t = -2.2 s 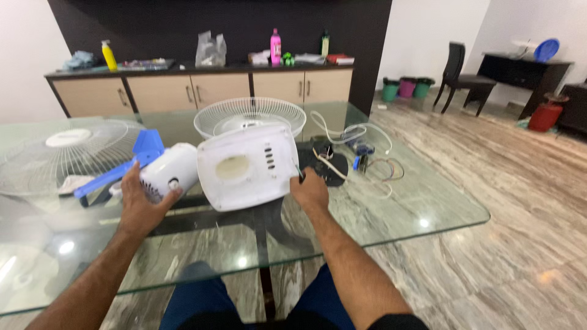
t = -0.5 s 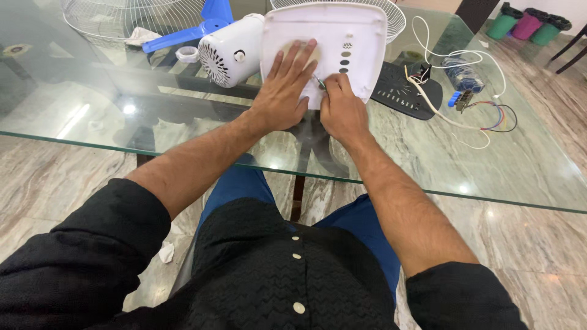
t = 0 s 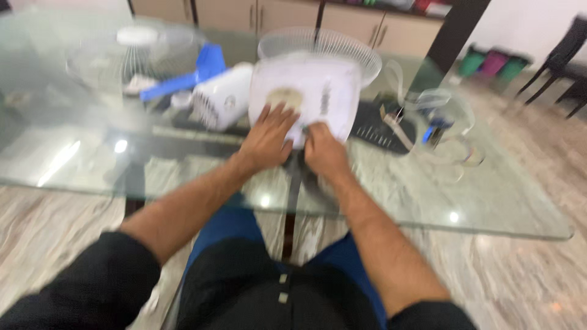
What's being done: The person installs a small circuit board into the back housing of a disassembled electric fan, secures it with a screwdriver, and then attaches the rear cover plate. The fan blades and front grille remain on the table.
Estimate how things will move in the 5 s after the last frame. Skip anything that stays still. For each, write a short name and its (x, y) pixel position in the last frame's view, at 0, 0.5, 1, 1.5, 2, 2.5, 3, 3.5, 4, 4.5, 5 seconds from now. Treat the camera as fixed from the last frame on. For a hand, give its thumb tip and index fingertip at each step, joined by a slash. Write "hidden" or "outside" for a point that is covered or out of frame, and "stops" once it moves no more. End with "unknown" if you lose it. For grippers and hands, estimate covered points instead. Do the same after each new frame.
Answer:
white plastic fan base housing: (305, 99) (293, 112) (285, 112) (282, 112) (283, 114) (281, 115) (279, 115) (279, 114) (278, 115) (278, 115) (282, 108)
green-handled screwdriver: (305, 131) (301, 128) (296, 127) (342, 131) (379, 147) (360, 147) (398, 147) (433, 146) outside outside (413, 108)
switch circuit board with blue buttons and wires: (432, 136) (432, 136) (432, 136) (432, 136) (432, 136) (432, 136) (430, 141) (429, 145) (572, 56) outside (370, 51)
left hand: (289, 143)/(296, 115) (285, 149)/(288, 121) (277, 139)/(283, 122) (271, 137)/(279, 118) (270, 140)/(278, 121) (270, 140)/(278, 120) (268, 141)/(276, 121) (268, 141)/(276, 120) (268, 141)/(276, 120) (269, 142)/(273, 118) (280, 79)/(318, 68)
right hand: (309, 136)/(309, 126) (305, 134)/(304, 125) (298, 134)/(297, 124) (331, 121)/(332, 123) (374, 153)/(379, 151) (356, 156)/(362, 147) (400, 144)/(411, 137) (428, 153)/(440, 148) (569, 74)/(580, 76) outside (387, 107)/(398, 83)

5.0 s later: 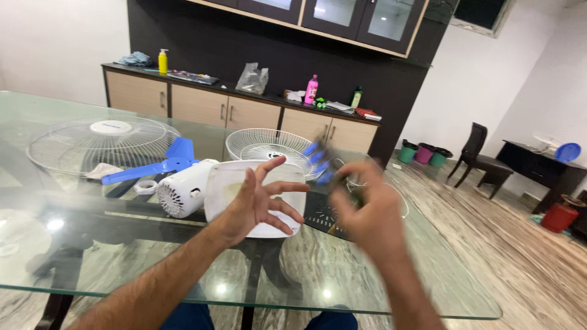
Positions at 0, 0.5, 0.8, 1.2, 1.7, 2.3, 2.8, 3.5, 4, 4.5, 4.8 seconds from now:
white plastic fan base housing: (256, 198) (256, 198) (256, 198) (256, 198) (256, 198) (267, 200) (268, 200) (273, 199) (272, 199) (272, 199) (278, 200)
green-handled screwdriver: (358, 195) (295, 275) (290, 245) (286, 216) (258, 214) (260, 214) (256, 215) (268, 235) (265, 236) (272, 232) (290, 224)
switch circuit board with blue buttons and wires: (321, 160) (270, 182) (201, 108) (171, 132) (168, 183) (223, 203) (238, 206) (254, 211) (256, 200) (236, 223) (255, 216)
left hand: (256, 175)/(285, 164) (262, 171)/(277, 158) (187, 92)/(216, 76) (154, 114)/(185, 92) (164, 166)/(190, 156) (236, 208)/(231, 197) (252, 205)/(252, 206) (264, 206)/(257, 200) (263, 200)/(250, 199) (244, 235)/(234, 210) (257, 211)/(252, 207)
right hand: (339, 194)/(345, 177) (269, 281)/(270, 255) (264, 322)/(268, 320) (275, 215)/(270, 212) (250, 213)/(250, 197) (260, 216)/(267, 197) (253, 219)/(266, 189) (263, 240)/(268, 235) (264, 241)/(268, 236) (266, 235)/(271, 235) (278, 221)/(276, 228)

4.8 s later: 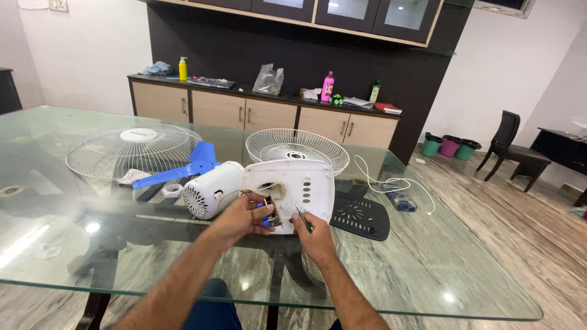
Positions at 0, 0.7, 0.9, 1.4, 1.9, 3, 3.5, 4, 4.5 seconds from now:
green-handled screwdriver: (305, 221) (323, 208) (326, 210) (332, 212) (329, 210) (327, 198) (316, 191) stops
switch circuit board with blue buttons and wires: (270, 213) (304, 199) (308, 201) (315, 203) (310, 202) (318, 194) (312, 190) (310, 197) (309, 198)
left hand: (271, 209)/(266, 205) (265, 233)/(258, 231) (269, 213)/(246, 202) (267, 198)/(254, 194) (279, 201)/(271, 183) (286, 166)/(296, 153) (286, 167)/(296, 161) (288, 171)/(297, 166) (290, 170)/(297, 166)
right hand: (292, 217)/(291, 225) (307, 208)/(309, 205) (309, 209)/(314, 202) (318, 208)/(322, 200) (315, 207)/(316, 197) (314, 194)/(330, 186) (302, 195)/(321, 185) (301, 201)/(317, 198) (300, 200)/(315, 196)

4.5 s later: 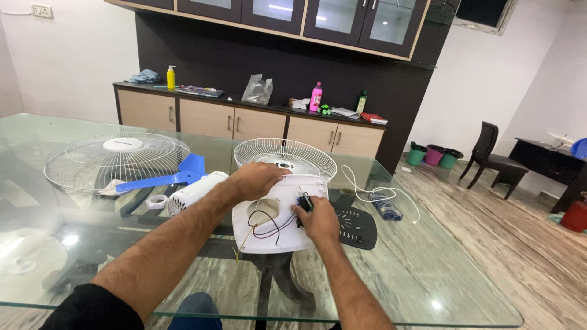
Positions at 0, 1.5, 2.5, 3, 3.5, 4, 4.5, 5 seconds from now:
green-handled screwdriver: (306, 201) (312, 217) (310, 221) stops
left hand: (282, 179)/(290, 175) (295, 206)/(291, 174) (292, 202)/(292, 176) (294, 191)/(296, 175) (296, 189)/(294, 177) (297, 191)/(293, 176) (292, 198)/(294, 176) (289, 205)/(293, 175)
right hand: (292, 209)/(308, 205) (294, 219)/(315, 215) (290, 224)/(317, 219) stops

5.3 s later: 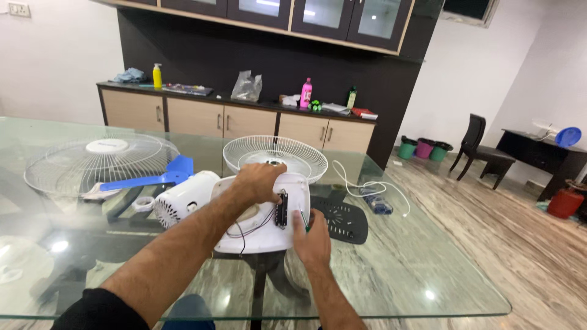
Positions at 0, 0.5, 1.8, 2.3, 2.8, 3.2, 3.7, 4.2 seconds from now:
green-handled screwdriver: (305, 223) (312, 223) (301, 246) stops
right hand: (298, 213)/(310, 212) (312, 229)/(321, 222) (350, 232)/(357, 233) (302, 201)/(307, 197) (285, 191)/(289, 190) stops

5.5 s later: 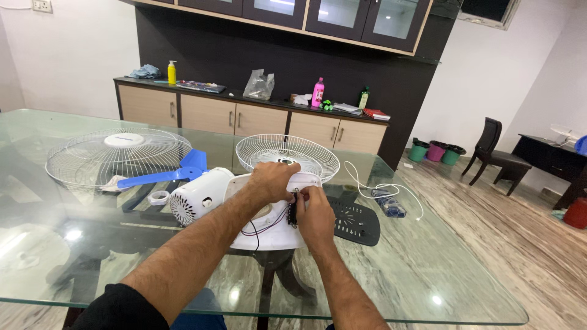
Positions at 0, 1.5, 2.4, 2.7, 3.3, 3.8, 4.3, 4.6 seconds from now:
green-handled screwdriver: (311, 246) (311, 246) (311, 246) (311, 246) (348, 210) (313, 213) (313, 212) (311, 208)
right hand: (299, 195)/(304, 194) (298, 191)/(304, 190) (347, 213)/(351, 209) (342, 235)/(349, 238) (354, 229)/(358, 231) (319, 229)/(325, 225) (316, 227)/(323, 225) (312, 218)/(315, 210)

